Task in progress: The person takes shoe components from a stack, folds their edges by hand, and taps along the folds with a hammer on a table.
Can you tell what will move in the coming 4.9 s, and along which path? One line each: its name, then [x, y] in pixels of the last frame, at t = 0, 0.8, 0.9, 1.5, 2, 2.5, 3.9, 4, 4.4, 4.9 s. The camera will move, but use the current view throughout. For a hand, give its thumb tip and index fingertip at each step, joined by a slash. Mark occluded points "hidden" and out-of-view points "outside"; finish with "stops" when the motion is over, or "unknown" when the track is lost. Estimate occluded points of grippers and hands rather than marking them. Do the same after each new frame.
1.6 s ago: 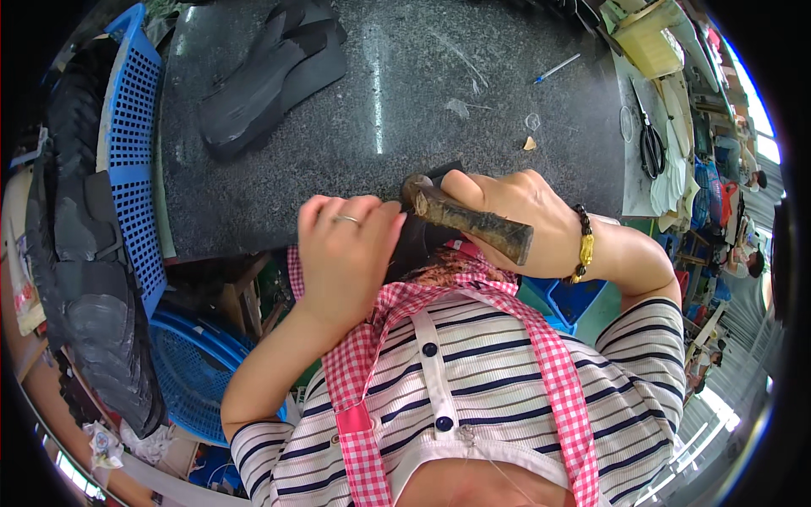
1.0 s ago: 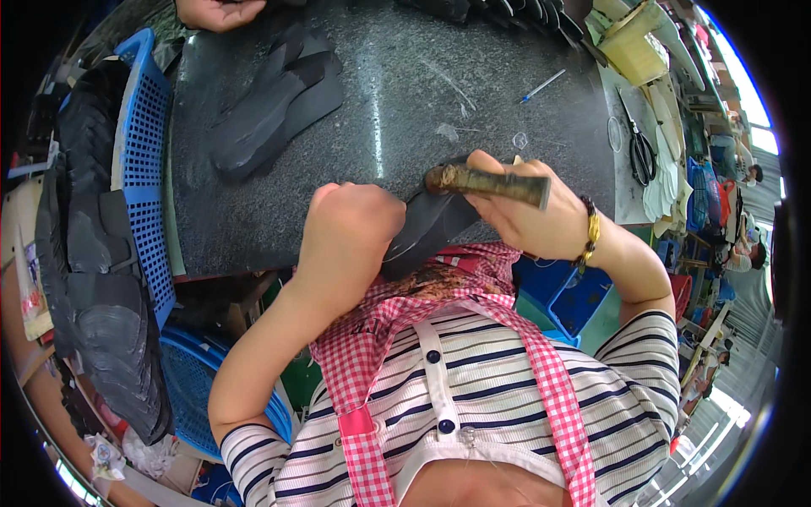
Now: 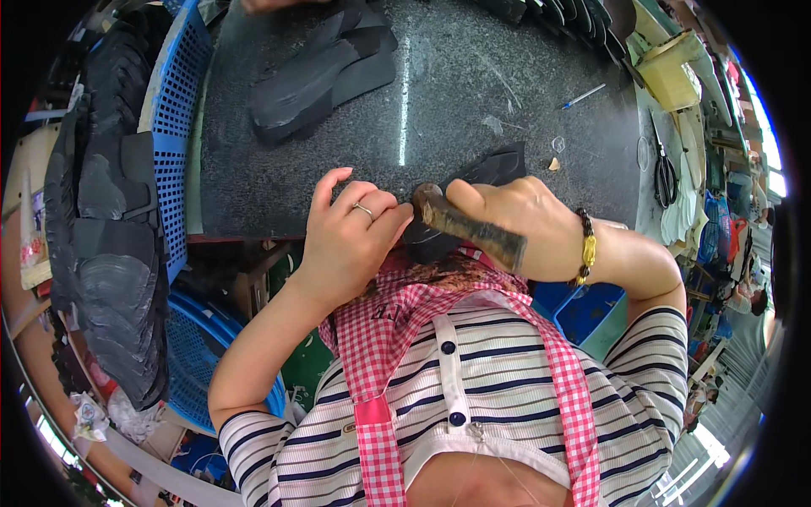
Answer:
wooden-handled hammer: [469, 226] [567, 110] [587, 104] [389, 151] [190, 275] [150, 251] [510, 239] [510, 238] [542, 188] [532, 178]
black shoe upper piece: [454, 205] [483, 177] [376, 86] [268, 60] stops
black shoe upper piece: hidden hidden hidden hidden [97, 265] [74, 251] [446, 213] [446, 214] [454, 217] [467, 214]
left hand: [404, 224]/[408, 210] [434, 197]/[411, 177] [382, 122]/[347, 105] [151, 285]/[131, 271] [132, 284]/[125, 267] [50, 288]/[52, 281] [451, 183]/[451, 159] [452, 179]/[451, 164] [447, 184]/[454, 176] [445, 198]/[451, 178]
right hand: [469, 228]/[459, 201] [539, 102]/[525, 85] [562, 98]/[551, 85] [365, 184]/[348, 160] [198, 292]/[178, 274] [173, 263]/[161, 246] [500, 252]/[494, 206] [502, 249]/[497, 209] [519, 203]/[513, 187] [513, 195]/[510, 173]

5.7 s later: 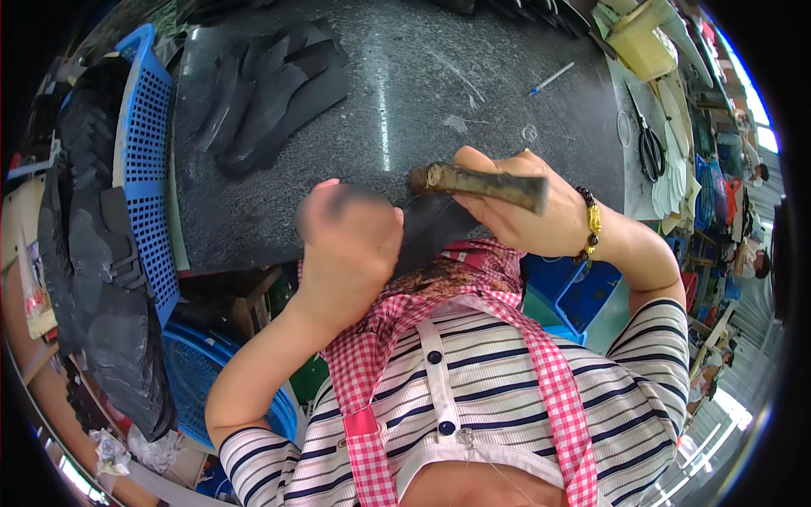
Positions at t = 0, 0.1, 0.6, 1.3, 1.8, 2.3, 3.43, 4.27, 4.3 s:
wooden-handled hammer: [479, 185] [460, 223] [445, 208] [406, 233] [556, 100] [423, 153] [162, 324] [158, 348] [146, 332]
black shoe upper piece: [426, 228] [420, 229] [409, 231] [414, 222] [256, 71] [223, 107] stops
black shoe upper piece: hidden hidden hidden hidden hidden [120, 315] [113, 273] hidden hidden
left hand: [382, 231]/[393, 213] [375, 233]/[389, 215] [355, 243]/[367, 227] [376, 255]/[364, 239] [274, 148]/[238, 129] [159, 320]/[123, 307] [104, 276]/[110, 290] unknown
right hand: [463, 215]/[450, 190] [459, 227]/[441, 201] [439, 230]/[414, 209] [410, 231]/[392, 213] [520, 95]/[505, 81] [400, 178]/[374, 151] [174, 342]/[149, 335] [165, 342]/[145, 330] [155, 328]/[134, 319]

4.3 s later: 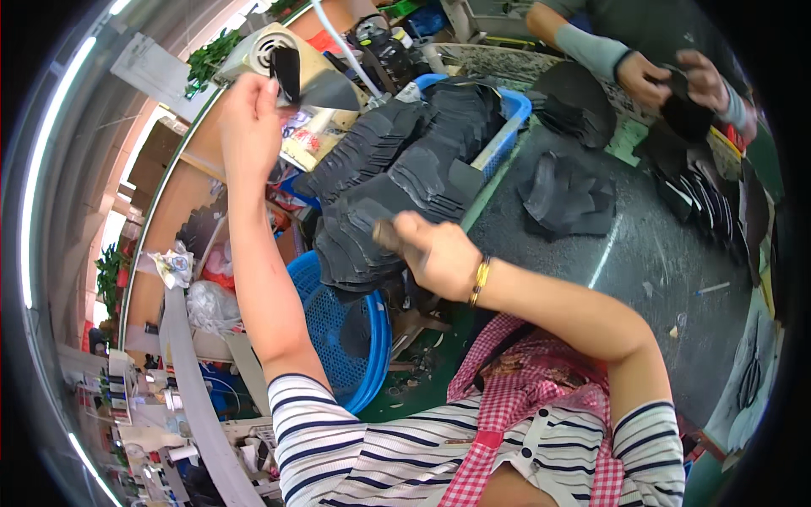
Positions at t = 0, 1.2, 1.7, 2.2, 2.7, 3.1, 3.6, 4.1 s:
wooden-handled hammer: [399, 243] [647, 359] [650, 340] [661, 332] [638, 342] [633, 334] [617, 349] [600, 351]
black shoe upper piece: [304, 82] [587, 350] [587, 356] [601, 358] [594, 362] [585, 357] stops
left hand: [269, 87]/[274, 97] [607, 323]/[612, 313] [602, 323]/[612, 320] [597, 333]/[608, 321] [582, 336]/[594, 331] [573, 330]/[586, 326] [565, 327]/[572, 321] [561, 337]/[566, 326]
right hand: [408, 248]/[401, 230] [635, 361]/[646, 345] [640, 340]/[644, 330] [642, 336]/[641, 322] [627, 349]/[636, 325] [614, 351]/[622, 326] [609, 353]/[603, 335] [594, 355]/[600, 322]

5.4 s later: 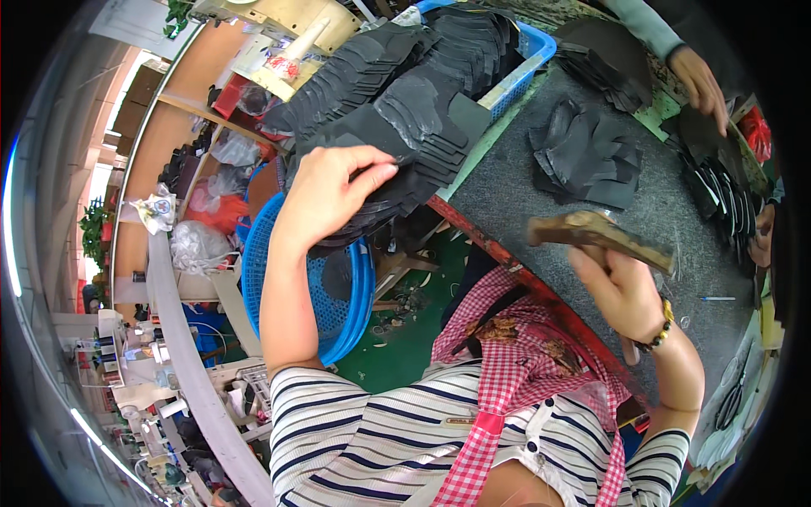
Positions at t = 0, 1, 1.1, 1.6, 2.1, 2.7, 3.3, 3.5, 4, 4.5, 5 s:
wooden-handled hammer: [601, 243] [413, 115] [425, 118] [569, 348] [636, 367] [632, 355] [639, 326] [643, 324] [635, 318] [648, 322] [634, 316]
black shoe upper piece: [361, 150] [384, 178] [382, 174] [577, 256] [629, 310] [597, 320] [591, 325] [596, 324] [601, 326] [612, 317] [611, 314]
left hand: [389, 180]/[380, 166] [393, 187]/[376, 170] [390, 204]/[369, 187] [547, 219]/[566, 214] [615, 302]/[611, 320] [593, 301]/[595, 292] [584, 303]/[598, 294] [583, 312]/[593, 298] [571, 314]/[585, 303] [589, 301]/[597, 297] [572, 299]/[584, 296]
right hand: [573, 260]/[564, 230] [390, 146]/[386, 120] [389, 133]/[393, 113] [556, 315]/[566, 289] [604, 372]/[622, 349] [619, 352]/[631, 337] [622, 331]/[631, 319] [624, 330]/[629, 315] [619, 327]/[624, 316] [634, 323]/[637, 311] [623, 324]/[621, 303]

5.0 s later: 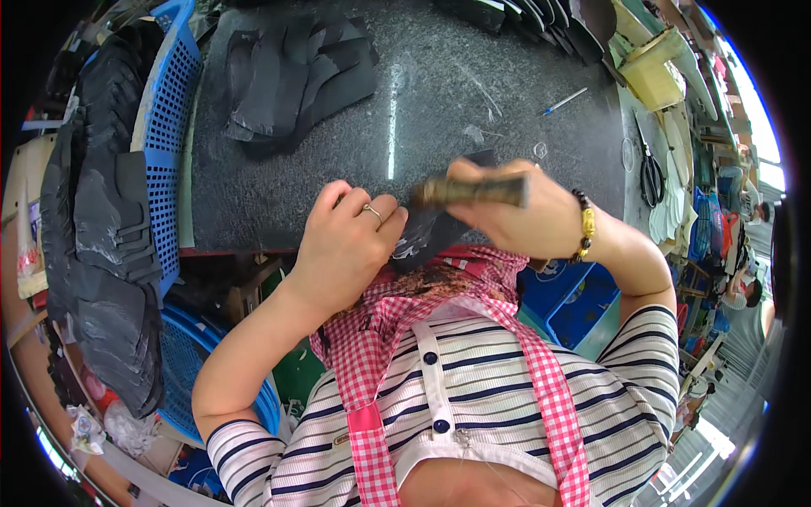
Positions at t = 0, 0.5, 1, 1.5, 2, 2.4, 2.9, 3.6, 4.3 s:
wooden-handled hammer: [470, 191] [458, 205] [461, 144] [529, 145] [407, 130] [481, 136] [473, 135] [138, 323] [131, 321]
black shoe upper piece: [437, 218] [430, 224] [423, 221] [231, 89] [231, 131] [310, 133] [265, 99] [256, 101] [256, 101]
left hand: [386, 226]/[396, 213] [380, 233]/[385, 221] [399, 242]/[385, 217] [268, 115]/[243, 106] [237, 186]/[240, 174] [238, 198]/[260, 176] [250, 148]/[242, 113] [177, 331]/[137, 340] [169, 328]/[146, 337]
right hand: [464, 209]/[444, 190] [447, 225]/[441, 194] [442, 177]/[430, 154] [501, 143]/[491, 137] [380, 152]/[382, 140] [445, 141]/[457, 150] [441, 143]/[428, 133] [143, 307]/[123, 301] [143, 313]/[119, 299]

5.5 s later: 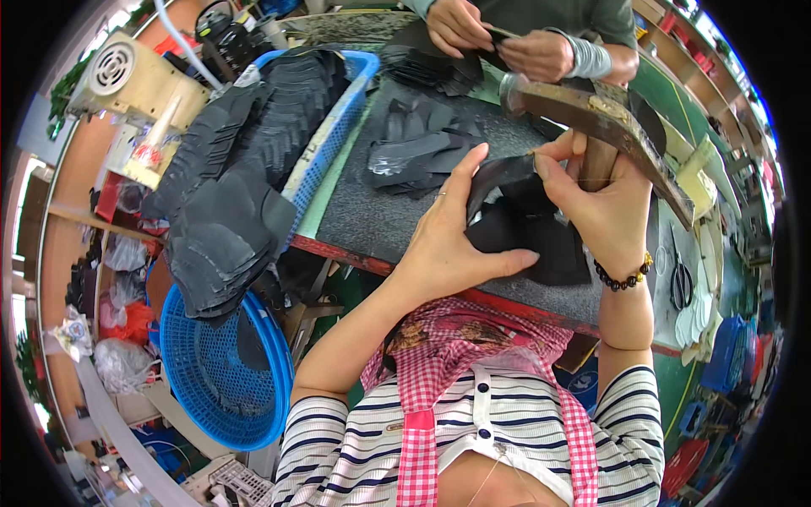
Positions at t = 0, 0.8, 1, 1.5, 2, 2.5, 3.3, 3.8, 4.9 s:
wooden-handled hammer: [599, 146] [476, 169] [522, 142] [667, 205] [573, 287] [556, 291] [549, 271] [554, 251] [551, 260]
stack of black shoe pieces: [530, 238] [426, 253] [427, 253] [279, 182] [299, 169] stops
black shoe upper piece: [502, 177] [394, 209] [420, 167] [605, 152] [539, 215] [498, 289] [497, 297] [517, 290] [505, 294]
left hand: [523, 264]/[480, 146] [432, 269]/[361, 212] [414, 268]/[384, 221] [291, 194]/[287, 176] [513, 223]/[530, 229] [485, 277]/[498, 263] [493, 274]/[503, 261] [495, 285]/[501, 268] [484, 281]/[490, 273]
right hand: [540, 158]/[547, 152] [437, 175]/[451, 164] [482, 134]/[494, 129] [652, 177]/[663, 175] [543, 277]/[558, 266] [541, 303]/[547, 287] [533, 278]/[538, 263] [535, 267]/[535, 257] [536, 274]/[532, 261]

